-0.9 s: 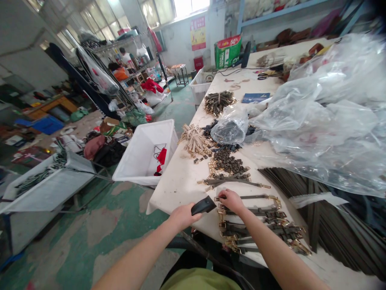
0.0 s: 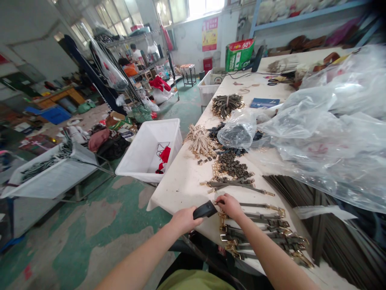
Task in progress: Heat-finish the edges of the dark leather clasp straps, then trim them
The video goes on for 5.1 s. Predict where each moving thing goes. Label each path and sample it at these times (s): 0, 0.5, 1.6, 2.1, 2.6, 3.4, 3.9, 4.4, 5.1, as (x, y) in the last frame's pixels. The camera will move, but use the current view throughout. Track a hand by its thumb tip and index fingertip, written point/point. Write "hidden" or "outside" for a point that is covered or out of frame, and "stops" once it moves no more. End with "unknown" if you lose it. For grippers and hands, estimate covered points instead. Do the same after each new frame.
black handheld heat tool: (204, 210) (215, 204) (207, 201) (215, 204) (223, 208) (217, 193) (215, 186) (213, 196) (220, 198)
dark leather clasp strap: hidden hidden hidden hidden hidden hidden (234, 181) (237, 185) (245, 195)
left hand: (203, 220)/(199, 214) (214, 213)/(207, 207) (203, 210)/(200, 204) unknown
right hand: (219, 204)/(217, 202) (231, 203)/(227, 201) unknown

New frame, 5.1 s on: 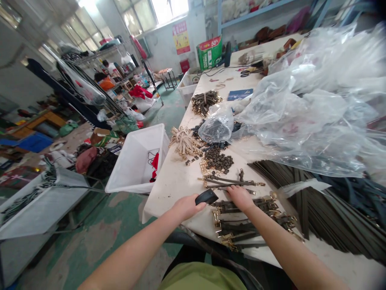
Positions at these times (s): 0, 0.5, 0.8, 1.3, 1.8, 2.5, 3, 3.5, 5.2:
black handheld heat tool: (206, 197) (209, 200) (209, 197) (217, 195) (215, 197) (205, 198) (214, 197) (202, 198) (197, 194)
left hand: (204, 206)/(199, 202) (207, 208)/(202, 202) (208, 204)/(202, 200) (216, 202)/(209, 198) (219, 202)/(210, 199) (205, 204)/(199, 202) (216, 201)/(209, 199) (201, 203)/(196, 199) (197, 202)/(193, 199)
right hand: (230, 194)/(230, 194) (231, 195)/(228, 194) (227, 189)/(226, 189) (226, 190)/(225, 190) (227, 190)/(226, 190) (227, 193)/(225, 193) (227, 195)/(226, 196) (220, 187)/(218, 187) (221, 190)/(219, 190)

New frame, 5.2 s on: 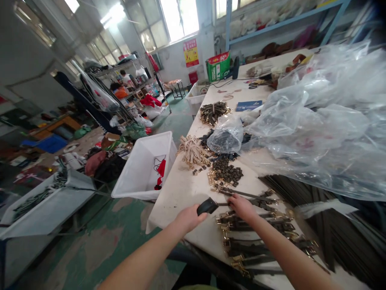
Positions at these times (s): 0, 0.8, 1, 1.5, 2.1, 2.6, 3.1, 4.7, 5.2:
black handheld heat tool: (207, 207) (220, 207) (211, 209) (224, 207) (209, 206) (216, 209) (225, 205) (219, 210) (209, 211)
dark leather clasp strap: (242, 205) (249, 207) (247, 206) (252, 211) hidden hidden hidden hidden hidden
dark leather clasp strap: hidden hidden hidden hidden (250, 201) (248, 207) (255, 206) (253, 216) hidden
left hand: (207, 216)/(202, 212) (221, 213)/(213, 210) (211, 216)/(205, 215) (223, 217)/(215, 213) (209, 215)/(203, 212) (217, 217)/(210, 212) (225, 214)/(216, 209) (220, 216)/(214, 212) (207, 219)/(202, 215)
right hand: (231, 204)/(229, 204) (235, 204)/(234, 203) (235, 206)/(233, 205) (237, 211)/(235, 209) (236, 204)/(234, 202) (237, 205)/(235, 205) (239, 205)/(237, 204) (239, 215)/(238, 214) (232, 201)/(231, 199)

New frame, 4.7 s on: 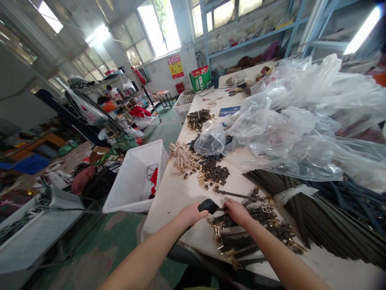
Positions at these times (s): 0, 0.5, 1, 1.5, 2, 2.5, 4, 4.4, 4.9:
black handheld heat tool: (208, 206) (198, 209) (197, 210) (196, 211) (197, 213) (201, 213) (213, 207) (215, 203) (199, 213)
dark leather clasp strap: (238, 196) (235, 200) (234, 204) (234, 203) (233, 205) (233, 206) (240, 208) (241, 207) (236, 207)
left hand: (209, 212)/(204, 210) (197, 216)/(193, 214) unknown
right hand: (228, 209)/(227, 209) (221, 197)/(220, 196) (213, 203)/(213, 201) (217, 205)/(210, 203) (209, 203)/(209, 199) (222, 205)/(220, 203) (228, 205)/(224, 203) (227, 206)/(225, 203) (228, 206)/(225, 206)

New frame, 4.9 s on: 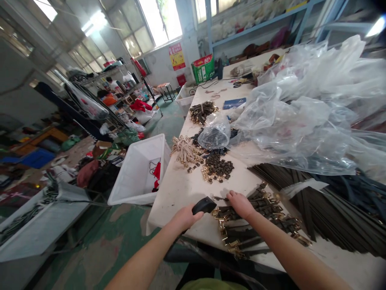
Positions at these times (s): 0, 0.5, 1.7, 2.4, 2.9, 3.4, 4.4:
black handheld heat tool: (204, 206) hidden (200, 202) (194, 212) (211, 204) (218, 198) (190, 216)
dark leather clasp strap: (240, 201) (244, 201) (240, 201) (235, 201) (245, 201) (249, 199) hidden
right hand: (233, 200)/(229, 200) (231, 200)/(228, 199) (219, 199)/(217, 198) (210, 202)/(214, 199) (227, 200)/(226, 200) (229, 199)/(228, 198) (242, 220)/(238, 205)

